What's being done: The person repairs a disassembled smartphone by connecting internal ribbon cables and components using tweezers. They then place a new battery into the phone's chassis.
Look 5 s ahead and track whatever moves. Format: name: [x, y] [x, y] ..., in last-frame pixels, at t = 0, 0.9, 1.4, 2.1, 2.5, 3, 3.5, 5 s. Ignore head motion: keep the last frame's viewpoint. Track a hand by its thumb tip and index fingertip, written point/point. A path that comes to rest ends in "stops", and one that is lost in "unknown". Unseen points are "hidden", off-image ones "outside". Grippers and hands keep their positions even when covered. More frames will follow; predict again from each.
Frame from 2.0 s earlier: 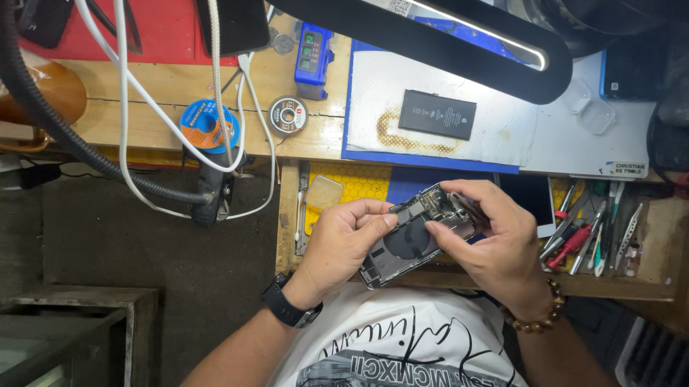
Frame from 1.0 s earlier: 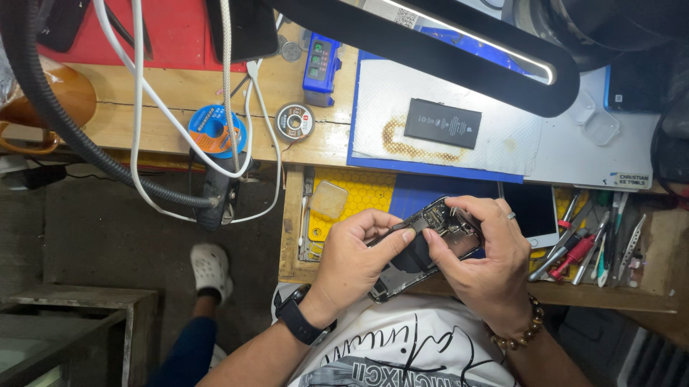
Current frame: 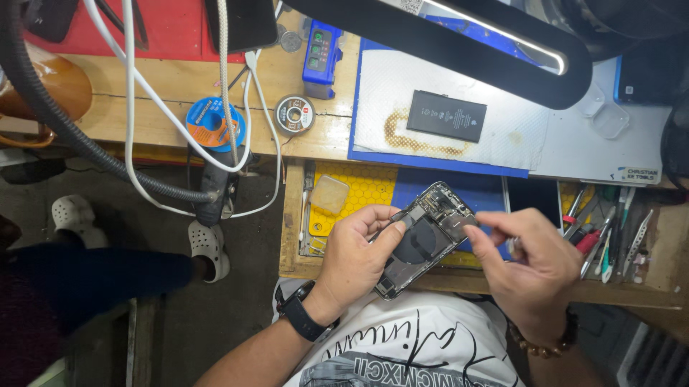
opened smartphone chassis: [422, 239] [427, 224] [424, 220] [421, 229] [420, 230] [419, 231] [420, 230] [443, 220]
dark metal tweezers: [515, 248] [428, 280] [502, 234] [473, 231] [474, 235] [477, 237] [479, 238] hidden
left hand: [401, 225]/[407, 219] [400, 225]/[405, 215] [396, 221]/[397, 207] [396, 229]/[401, 217] [396, 228]/[400, 216] [397, 230]/[402, 218] [395, 229]/[399, 217] [417, 228]/[419, 213]
right hand: [471, 228]/[485, 215] [425, 260]/[419, 238] [483, 228]/[494, 219] [470, 236]/[474, 223] [469, 237]/[472, 222] [470, 238]/[474, 223] [470, 240]/[478, 222] [434, 237]/[432, 209]

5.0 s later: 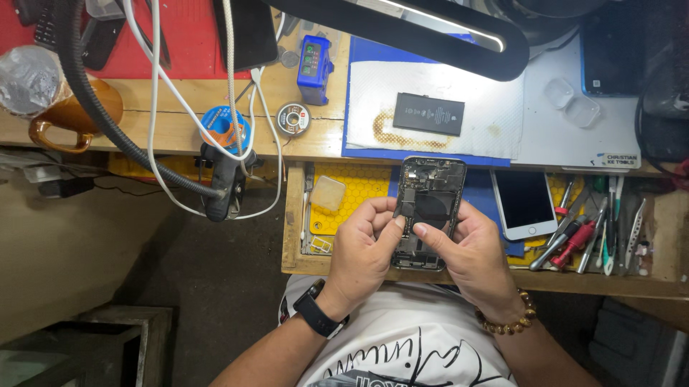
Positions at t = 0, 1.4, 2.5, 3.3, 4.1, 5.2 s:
opened smartphone chassis: [427, 212] [436, 215] [430, 223] [423, 229] [424, 237] [424, 238]
left hand: [403, 219]/[405, 207] [410, 227]/[411, 213] [385, 211]/[407, 213] [406, 226]/[408, 221] [404, 218]/[405, 215] [403, 219]/[408, 217]

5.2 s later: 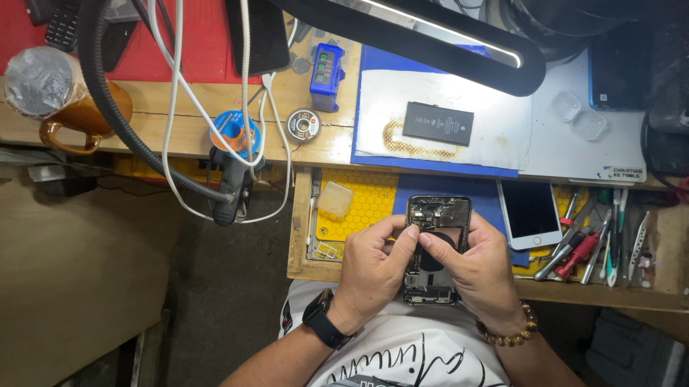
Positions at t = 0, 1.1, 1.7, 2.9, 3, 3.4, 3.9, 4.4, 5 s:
left hand: [415, 229]/[419, 226] [415, 231]/[421, 228] [419, 235]/[423, 223] [422, 235]/[433, 214] [422, 236]/[434, 214] [425, 241]/[432, 215] [422, 241]/[430, 217] [427, 244]/[434, 221] [427, 244]/[435, 222]
right hand: [427, 237]/[426, 216] [428, 240]/[428, 220] [434, 233]/[434, 212] [442, 235]/[445, 217] [443, 236]/[446, 219] [444, 237]/[446, 219] [438, 237]/[453, 197] [431, 228]/[447, 195] [430, 224]/[445, 197]

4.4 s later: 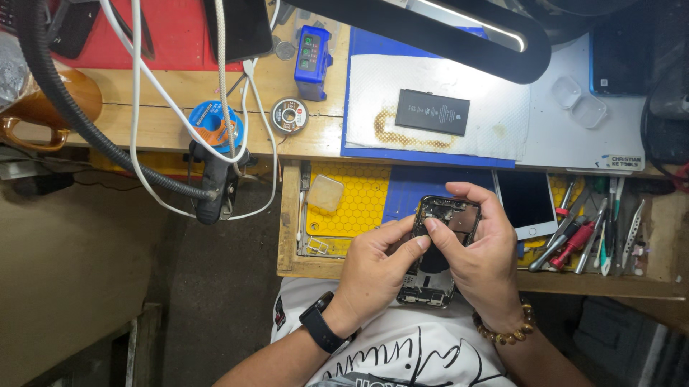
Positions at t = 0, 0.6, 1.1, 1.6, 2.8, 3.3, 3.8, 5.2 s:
opened smartphone chassis: [436, 250] [435, 254] [435, 255] [433, 255] [423, 242] [424, 239] [426, 230] [424, 227]
left hand: [425, 241]/[433, 216] [426, 241]/[434, 217] [422, 235]/[432, 221] [421, 233]/[430, 219] [408, 228]/[416, 217] [399, 224]/[410, 210] [389, 221]/[404, 210] [381, 222]/[404, 214]
right hand: [430, 223]/[447, 189] [429, 219]/[444, 191] [429, 220]/[442, 193] [426, 220]/[440, 193] [417, 230]/[417, 212] [418, 249]/[425, 222] [407, 257]/[406, 225] [398, 268]/[396, 232]

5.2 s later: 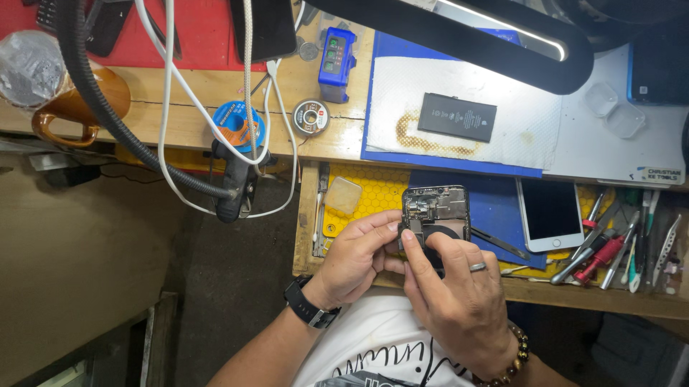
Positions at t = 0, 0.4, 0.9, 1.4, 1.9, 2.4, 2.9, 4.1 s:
opened smartphone chassis: [436, 231] [436, 231] [435, 231] [433, 235] [430, 243] [429, 247] stops
left hand: [393, 224]/[416, 217] [393, 225]/[418, 217] [394, 225]/[419, 217] [406, 236]/[420, 223] [406, 231]/[417, 224] stops
right hand: [409, 271]/[407, 235] [407, 271]/[406, 234] [408, 272]/[406, 234] [407, 273]/[408, 242] [410, 279]/[407, 253] [426, 263]/[425, 245] [425, 265]/[421, 245] [421, 266]/[421, 247]

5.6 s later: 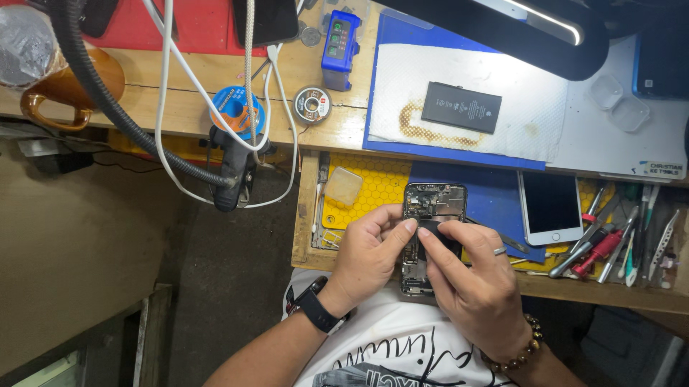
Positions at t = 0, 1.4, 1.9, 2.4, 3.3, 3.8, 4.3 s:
left hand: [412, 223]/[421, 214] [414, 229]/[420, 217] [413, 228]/[421, 215] [413, 226]/[417, 216] [416, 229]/[420, 217] [415, 228]/[419, 216] [413, 230]/[404, 188]
right hand: [431, 259]/[424, 231] [428, 248]/[416, 219] [429, 248]/[417, 219] [437, 235]/[433, 221] [432, 223]/[438, 213] [433, 233]/[431, 220] [440, 226]/[442, 217]

